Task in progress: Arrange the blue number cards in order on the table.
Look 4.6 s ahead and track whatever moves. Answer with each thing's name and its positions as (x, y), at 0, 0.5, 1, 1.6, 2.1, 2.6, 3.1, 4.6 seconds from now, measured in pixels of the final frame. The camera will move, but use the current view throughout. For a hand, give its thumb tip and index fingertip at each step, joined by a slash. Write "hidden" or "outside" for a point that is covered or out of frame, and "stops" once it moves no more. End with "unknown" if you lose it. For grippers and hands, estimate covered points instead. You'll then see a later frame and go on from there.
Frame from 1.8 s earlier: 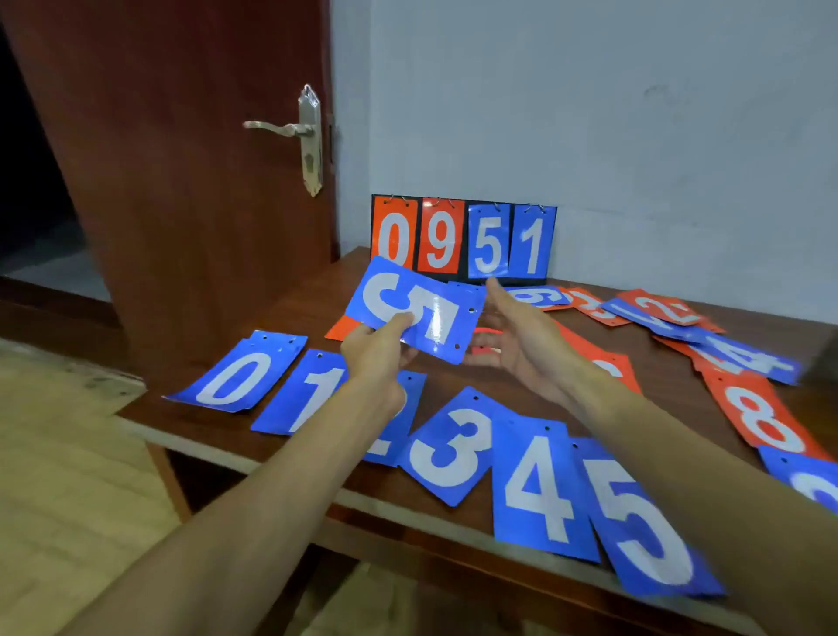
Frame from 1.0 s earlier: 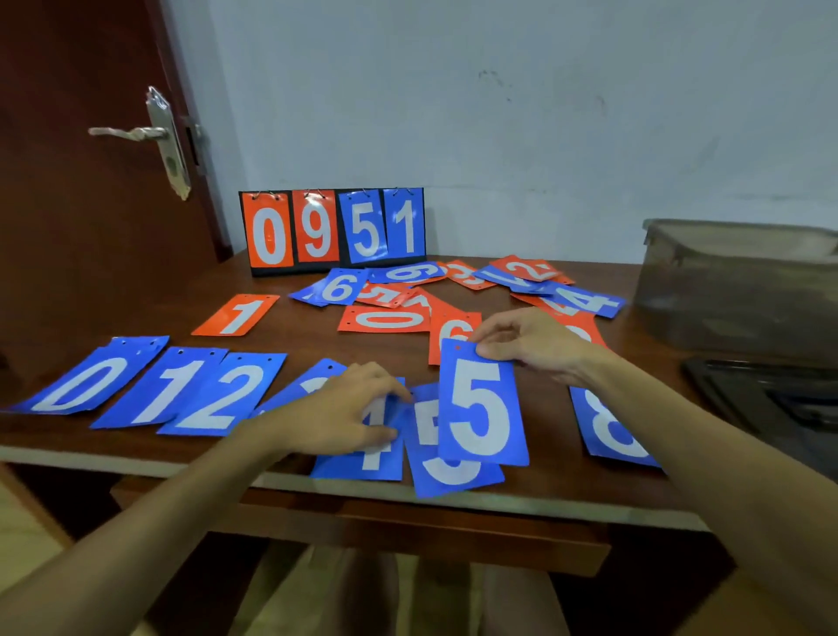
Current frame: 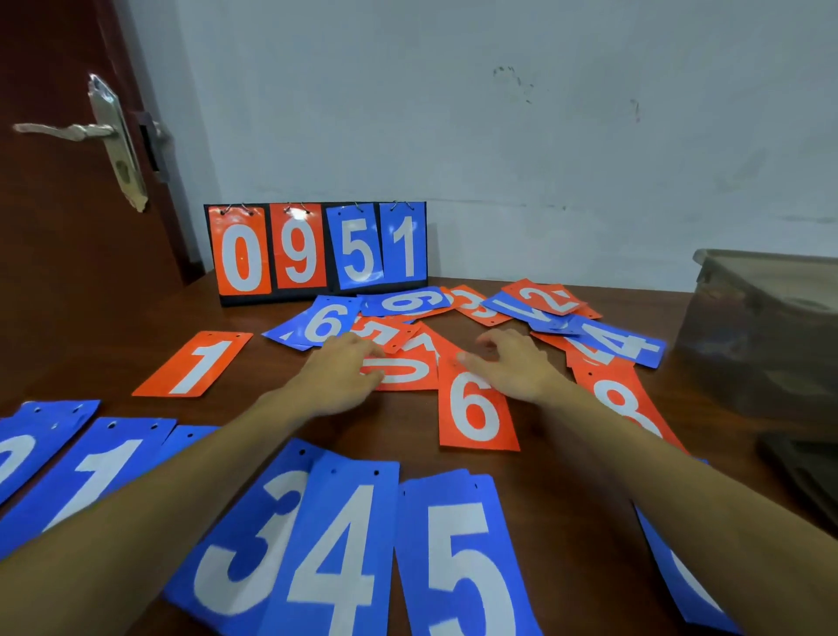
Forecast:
orange number 0 card: (397, 371) (400, 352) (361, 334) (404, 310) (452, 319) (456, 342) (458, 330) (107, 342)
orange number 7 card: (426, 344) (426, 344) (450, 304) (486, 316) (493, 363) (561, 381) (534, 409) hidden
blue number 6 card: (323, 323) (323, 323) (323, 323) (323, 323) (323, 323) (323, 323) (323, 323) (254, 319)
left hand: (387, 371)/(386, 347) (392, 361)/(383, 327) (363, 318)/(339, 287) (390, 297)/(390, 296) (477, 343)/(453, 323) (456, 334)/(444, 330) (461, 332)/(443, 326) (88, 342)/(74, 324)
right hand: (453, 354)/(475, 340) (424, 346)/(447, 339) (461, 290)/(467, 292) (509, 310)/(503, 300) (511, 350)/(523, 307) (581, 335)/(579, 321) (536, 366)/(538, 347) (241, 340)/(275, 315)

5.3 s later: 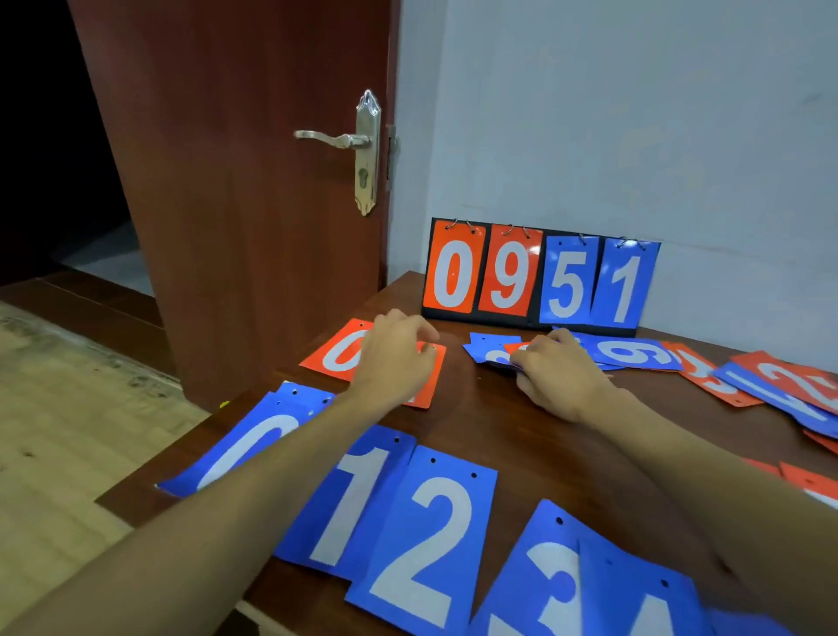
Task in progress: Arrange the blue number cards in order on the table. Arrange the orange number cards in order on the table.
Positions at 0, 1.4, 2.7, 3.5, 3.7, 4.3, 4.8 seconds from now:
blue number 6 card: (495, 349) (824, 521) outside outside outside outside outside
blue number 7 card: hidden (735, 418) (797, 566) outside outside outside outside
left hand: (426, 340)/(437, 333) (826, 461)/(795, 429) outside outside outside outside outside
right hand: (513, 366)/(514, 364) outside outside outside outside outside outside

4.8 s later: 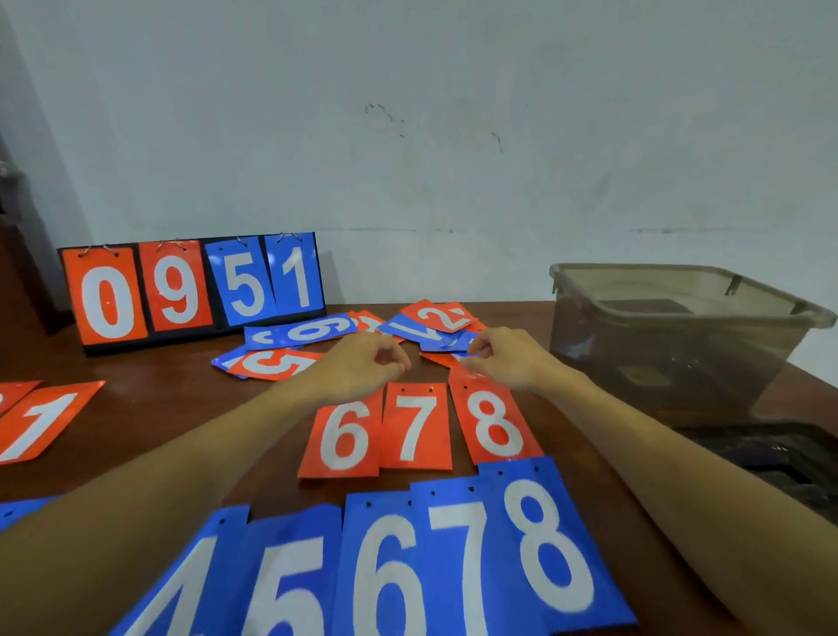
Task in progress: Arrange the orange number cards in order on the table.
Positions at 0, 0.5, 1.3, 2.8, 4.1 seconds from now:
blue number 4 card: (461, 344) (491, 354) (481, 322) (171, 489) (210, 585)
orange number 4 card: (445, 359) (461, 353) (419, 337) (22, 493) (243, 415)
left hand: (404, 362)/(412, 365) (445, 352)/(424, 364) (389, 323)/(388, 322) (85, 428)/(91, 413) (207, 401)/(204, 374)
right hand: (462, 357)/(470, 352) (468, 362)/(499, 335) (492, 313)/(500, 304) (214, 436)/(223, 417) (260, 369)/(270, 350)

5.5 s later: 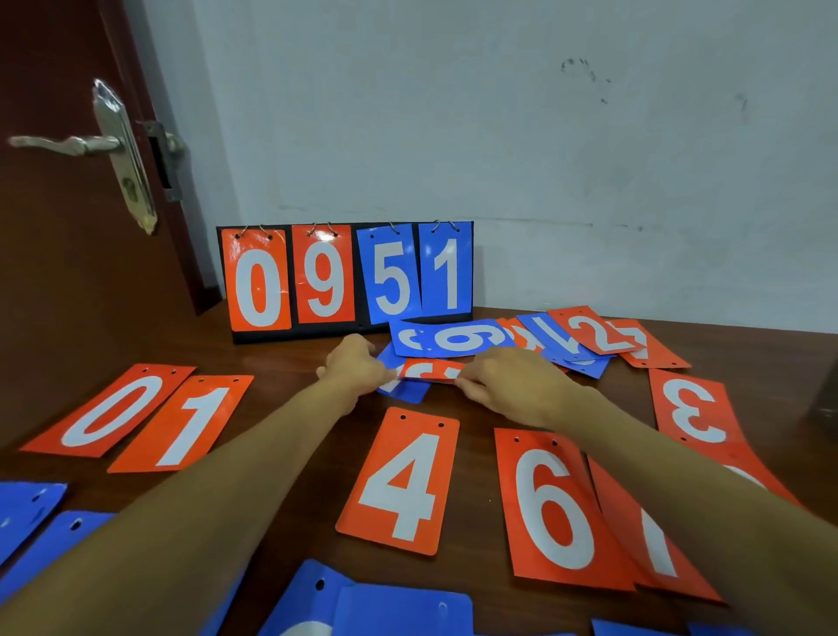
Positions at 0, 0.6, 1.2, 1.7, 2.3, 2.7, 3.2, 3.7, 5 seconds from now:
blue number 7 card: (402, 380) (299, 306) (386, 388) (399, 385) (366, 376) (522, 448) outside outside hidden
orange number 5 card: (429, 371) (422, 387) (442, 488) (463, 467) (470, 496) (475, 507) stops
orange number 3 card: (694, 409) (694, 409) (694, 409) (694, 409) (694, 409) (694, 409) (694, 409) (694, 409) (638, 391)
left hand: (397, 370)/(373, 351) (288, 327)/(284, 318) (418, 467)/(401, 422) (415, 427)/(402, 402) (361, 395)/(351, 373) (518, 492)/(506, 468) (721, 632)/outside (670, 530)/(690, 531) (576, 369)/(582, 357)
right hand: (453, 377)/(461, 381) (472, 393)/(453, 371) (525, 447)/(461, 427) (512, 405)/(514, 372) (492, 440)/(489, 405) (558, 378)/(553, 351) outside outside/(754, 600) (667, 356)/(685, 362)

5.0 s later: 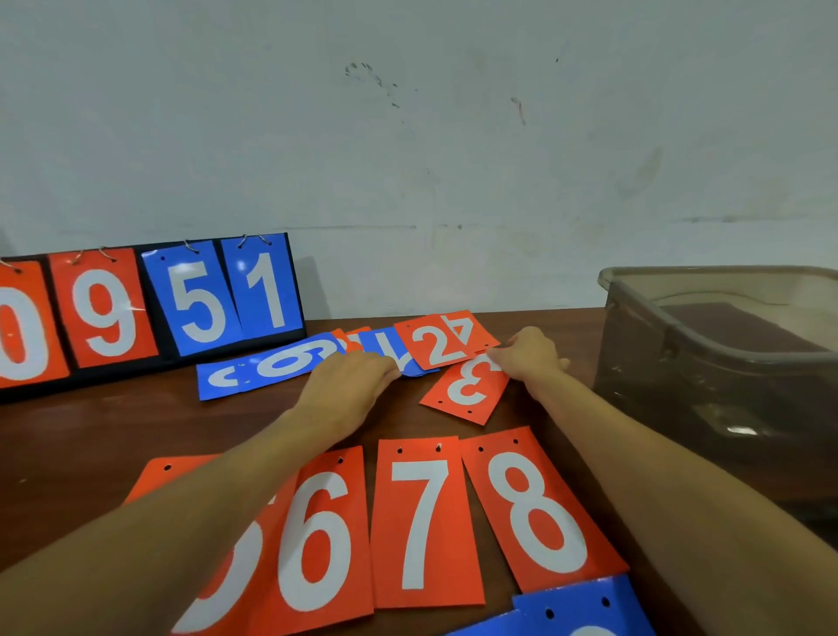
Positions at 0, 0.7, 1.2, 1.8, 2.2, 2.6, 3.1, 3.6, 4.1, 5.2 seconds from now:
orange number 3 card: (469, 384) (479, 371) (476, 408) (262, 588) (132, 450) (135, 441) (33, 531) (15, 550) outside outside
orange number 4 card: (465, 332) (490, 303) (351, 295) outside (36, 608) outside outside outside (31, 501) (99, 548)
blue number 9 card: (291, 361) (291, 361) (291, 361) (291, 361) (291, 361) (291, 361) (291, 361) (291, 361) hidden (271, 361)
left hand: (390, 374)/(401, 361) (387, 392)/(387, 385) (371, 325)/(387, 291) (178, 509)/(181, 479) (26, 473)/(42, 466) outside outside outside outside/(6, 437) (208, 386)/(201, 369)
right hand: (487, 347)/(507, 350) (520, 319)/(522, 325) (459, 304)/(455, 306) (152, 403)/(202, 378) (214, 461)/(255, 401) (231, 374)/(238, 357) (100, 445)/(112, 428) (69, 480)/(89, 455) (88, 419)/(105, 392) (280, 376)/(285, 354)

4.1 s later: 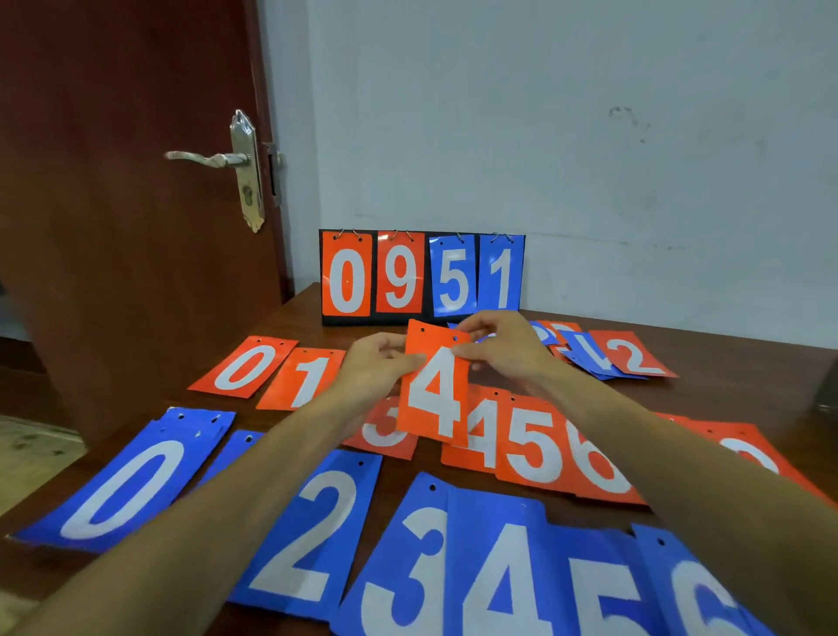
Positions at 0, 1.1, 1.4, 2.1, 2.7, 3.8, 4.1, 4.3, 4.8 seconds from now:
orange number 4 card: (436, 383) (457, 424) stops
blue number 9 card: hidden (512, 333) (504, 340) (547, 343) (648, 402) outside outside outside outside
orange number 9 card: (560, 334) (560, 334) (560, 334) (578, 388) (594, 471) (712, 476) (735, 473) (740, 474) (729, 464)
blue number 0 card: hidden (469, 335) (473, 328) (500, 286) (576, 362) (755, 411) (788, 410) (796, 408) (769, 398)
left hand: (425, 354)/(419, 343) (473, 342)/(458, 329) (482, 333)/(457, 317) (517, 288)/(513, 274) (645, 422)/(617, 389) (789, 476)/(758, 457) (827, 479)/(785, 452) (834, 481)/(787, 454) (836, 478)/(766, 441)
right hand: (452, 343)/(457, 329) (521, 345)/(517, 330) (524, 353)/(506, 345) (539, 313)/(545, 296) (653, 376)/(661, 370) outside outside outside outside

